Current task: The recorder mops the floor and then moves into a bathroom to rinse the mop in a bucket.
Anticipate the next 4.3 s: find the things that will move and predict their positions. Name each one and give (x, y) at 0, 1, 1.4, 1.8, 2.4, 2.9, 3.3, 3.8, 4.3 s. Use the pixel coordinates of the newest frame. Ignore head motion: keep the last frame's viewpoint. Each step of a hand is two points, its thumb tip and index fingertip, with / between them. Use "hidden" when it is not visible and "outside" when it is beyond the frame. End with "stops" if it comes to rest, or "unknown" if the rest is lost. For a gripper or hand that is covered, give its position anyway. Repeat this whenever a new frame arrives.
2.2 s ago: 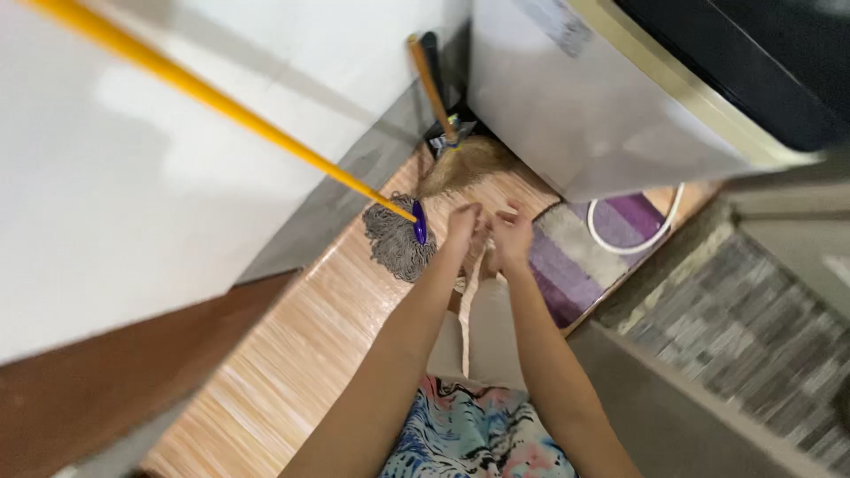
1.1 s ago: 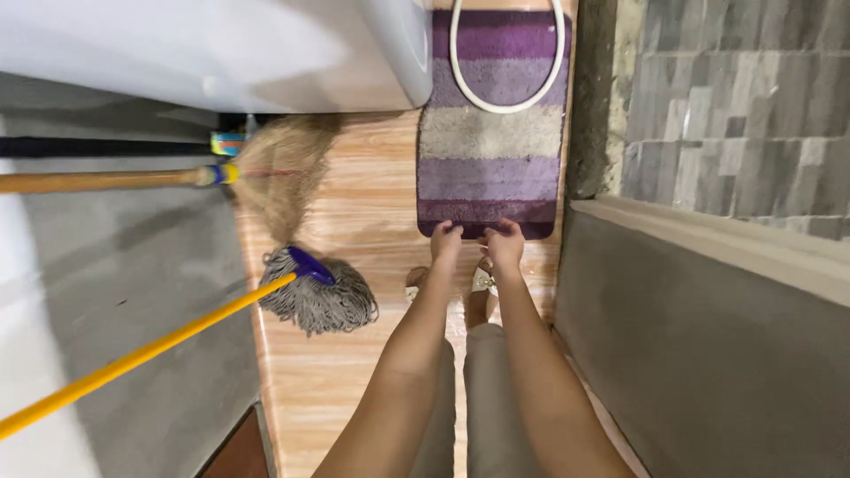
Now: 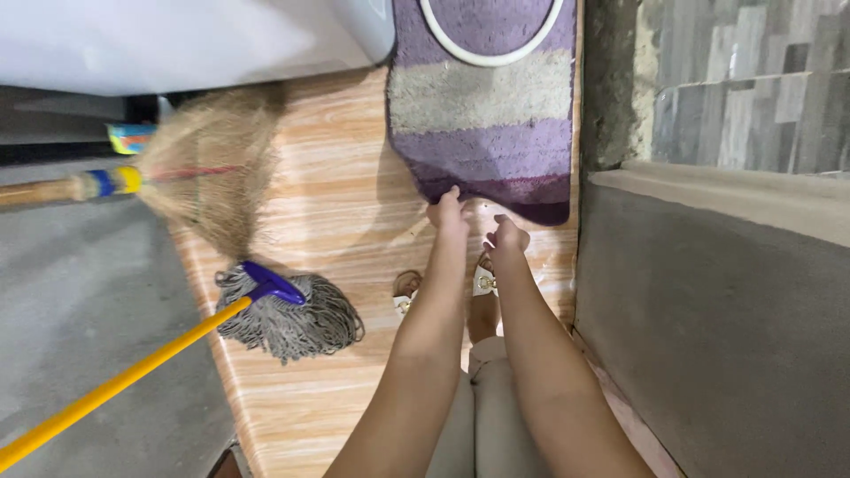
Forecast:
purple striped floor mat: (483, 96) (439, 186) (412, 385) outside outside outside outside outside outside
left hand: (456, 187)/(451, 193) (440, 202)/(424, 192) (403, 290)/(387, 267) (328, 460)/(318, 431) outside outside outside outside outside
right hand: (498, 216)/(498, 223) (514, 242)/(528, 256) (496, 314)/(505, 320) (434, 457)/(450, 448) outside outside outside outside outside

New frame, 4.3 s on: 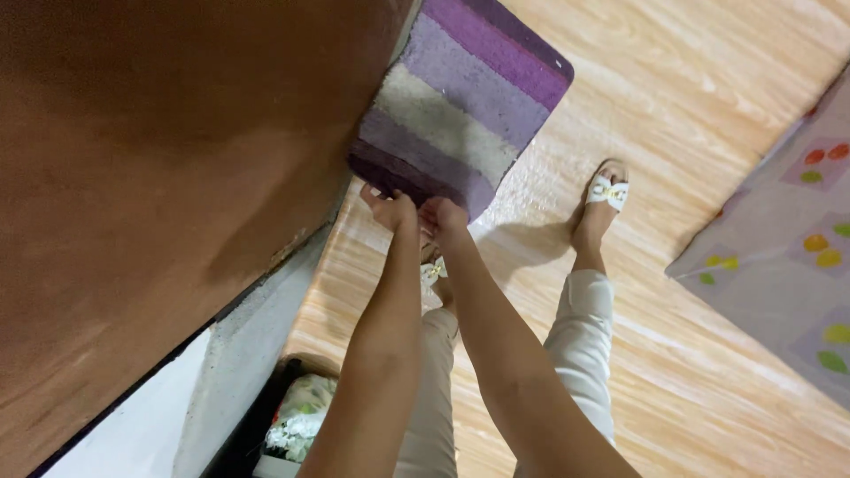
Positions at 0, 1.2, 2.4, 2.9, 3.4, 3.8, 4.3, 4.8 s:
purple striped floor mat: (460, 106) (454, 17) stops
left hand: (394, 192)/(369, 183) (528, 121)/(504, 105) outside unknown
right hand: (431, 200)/(426, 202) (572, 127)/(562, 126) outside unknown

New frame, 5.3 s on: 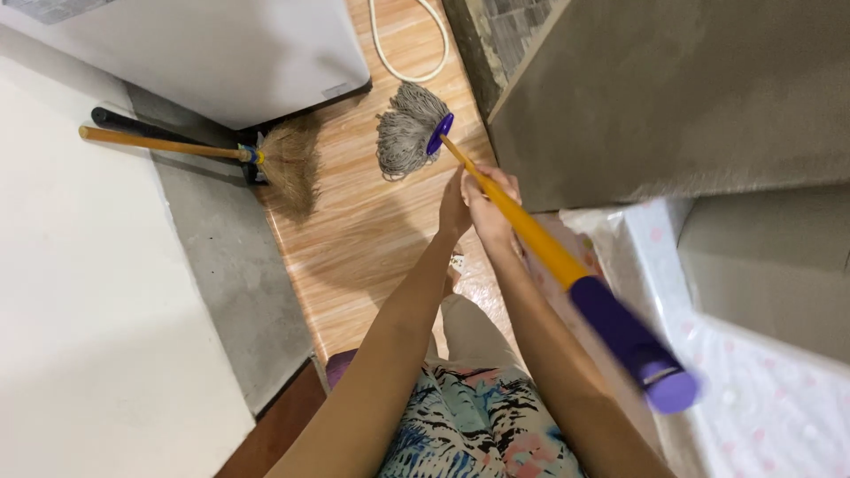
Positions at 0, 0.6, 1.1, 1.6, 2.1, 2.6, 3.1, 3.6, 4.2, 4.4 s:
string mop with yellow handle: (486, 186) (484, 270) (530, 321) (524, 313) (528, 256) (484, 201) (494, 197) (529, 273) (546, 270) (506, 280)
left hand: (483, 193)/(463, 163) (483, 248)/(479, 226) (524, 299)/(523, 300) (515, 291)/(517, 288) (509, 225)/(513, 223) (474, 160)/(479, 153) (489, 163)/(483, 160) (519, 255)/(512, 249) (519, 257)/(523, 253) (488, 252)/(487, 251)
right hand: (472, 179)/(482, 169) (481, 273)/(479, 264) (542, 355)/(552, 337) (551, 361)/(541, 346) (546, 263)/(535, 262) (490, 191)/(482, 190) (502, 194)/(493, 193) (543, 295)/(532, 292) (556, 299)/(543, 297) (500, 306)/(492, 303)

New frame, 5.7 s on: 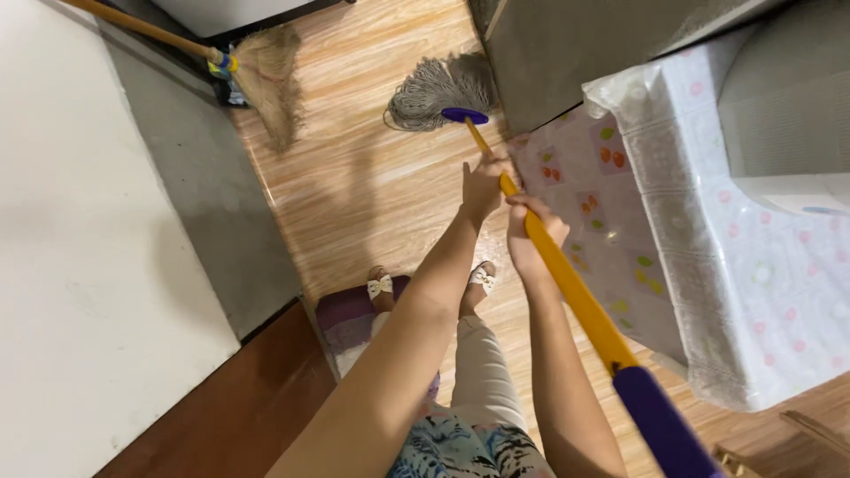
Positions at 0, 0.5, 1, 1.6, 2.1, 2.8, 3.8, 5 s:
string mop with yellow handle: (521, 206) (429, 218) (407, 250) (537, 211) (501, 262) (399, 322) (580, 303) (520, 318)
left hand: (503, 179)/(506, 176) (420, 187)/(417, 188) (406, 216)/(400, 209) (508, 187)/(506, 186) (475, 236)/(473, 233) (379, 278)/(374, 280) (557, 263)/(547, 266) (502, 261)/(502, 255)
right hand: (520, 205)/(511, 198) (416, 216)/(410, 213) (409, 272)/(402, 270) (550, 220)/(539, 219) (509, 279)/(499, 278) (395, 358)/(390, 355) (594, 328)/(585, 324) (528, 357)/(523, 356)

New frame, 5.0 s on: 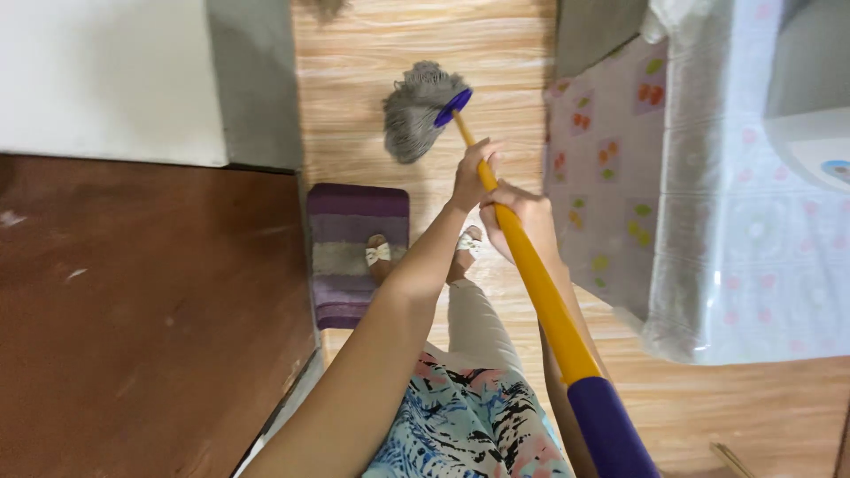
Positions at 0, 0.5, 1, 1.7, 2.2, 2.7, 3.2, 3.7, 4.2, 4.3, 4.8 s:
string mop with yellow handle: (495, 197) (593, 146) outside outside outside outside outside outside outside outside outside
left hand: (497, 155)/(499, 149) (571, 132)/(576, 131) outside outside outside outside outside outside outside outside outside
right hand: (490, 205)/(486, 204) (608, 142)/(595, 144) outside outside outside outside outside outside outside outside outside

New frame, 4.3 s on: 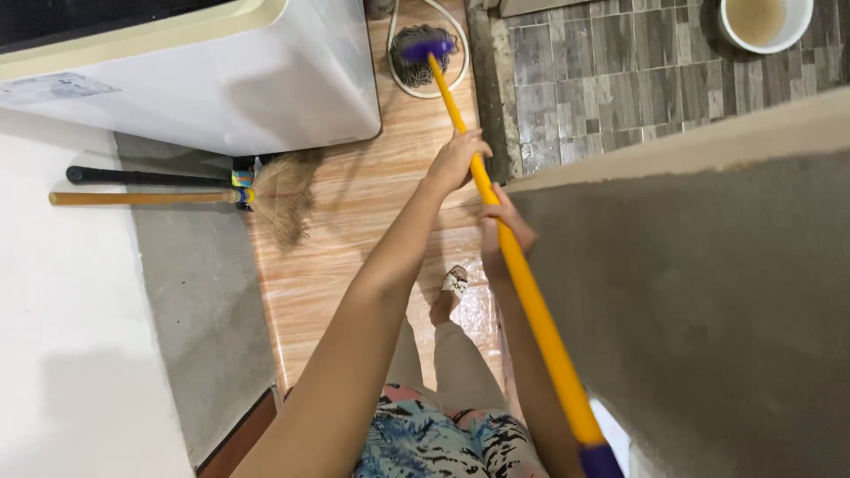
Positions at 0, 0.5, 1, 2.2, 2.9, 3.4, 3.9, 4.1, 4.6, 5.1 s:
string mop with yellow handle: (489, 197) (468, 146) (457, 104) (466, 261) (436, 308) (430, 286) (464, 291) (457, 323) (406, 338) (448, 367)
left hand: (479, 157)/(484, 157) (463, 107)/(464, 99) (454, 74)/(458, 67) (463, 226)/(459, 226) (440, 271)/(438, 267) (435, 248)/(438, 242) (472, 254)/(468, 236) (473, 281)/(467, 276) (399, 299)/(394, 297) (444, 313)/(441, 303)
right hand: (491, 217)/(484, 214) (465, 146)/(461, 147) (450, 88)/(445, 88) (463, 278)/(461, 276) (420, 328)/(421, 325) (420, 302)/(414, 300) (453, 311)/(449, 312) (444, 347)/(438, 346) (389, 371)/(385, 373) (428, 417)/(426, 413)

